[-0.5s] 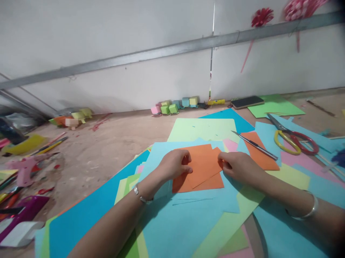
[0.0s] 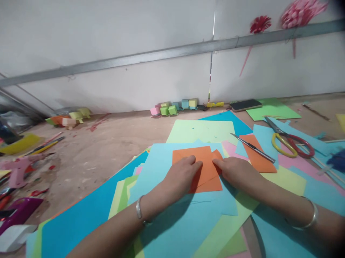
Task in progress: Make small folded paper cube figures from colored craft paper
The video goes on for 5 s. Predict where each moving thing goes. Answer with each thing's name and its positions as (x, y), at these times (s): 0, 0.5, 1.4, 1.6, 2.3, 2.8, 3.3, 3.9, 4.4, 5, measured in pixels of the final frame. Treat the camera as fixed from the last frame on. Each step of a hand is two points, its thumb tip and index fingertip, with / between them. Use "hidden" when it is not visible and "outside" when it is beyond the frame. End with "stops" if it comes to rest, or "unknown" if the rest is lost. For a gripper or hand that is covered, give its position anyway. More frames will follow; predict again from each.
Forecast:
creased orange paper square: (206, 169) (210, 167) (206, 170) (204, 166) (198, 169) (199, 168) (199, 167) (192, 168) (188, 160) (203, 175)
flat orange paper sheet: (197, 158) (197, 158) (197, 158) (188, 162) (188, 165) (167, 196) stops
left hand: (188, 174)/(199, 169) (206, 173)/(203, 159) (201, 176)/(196, 168) (199, 180)/(189, 176) (181, 184)/(177, 175) (193, 189)/(191, 162) (184, 168)/(186, 173) (180, 161)/(174, 147) (167, 149)/(161, 138) (191, 202)/(195, 184)
right hand: (225, 168)/(220, 169) (226, 167)/(213, 158) (232, 166)/(218, 150) (232, 165)/(218, 149) (224, 168)/(209, 159) (226, 169)/(210, 160) (215, 163)/(217, 159) (213, 167)/(213, 168) (217, 176)/(202, 178) (218, 163)/(213, 163)

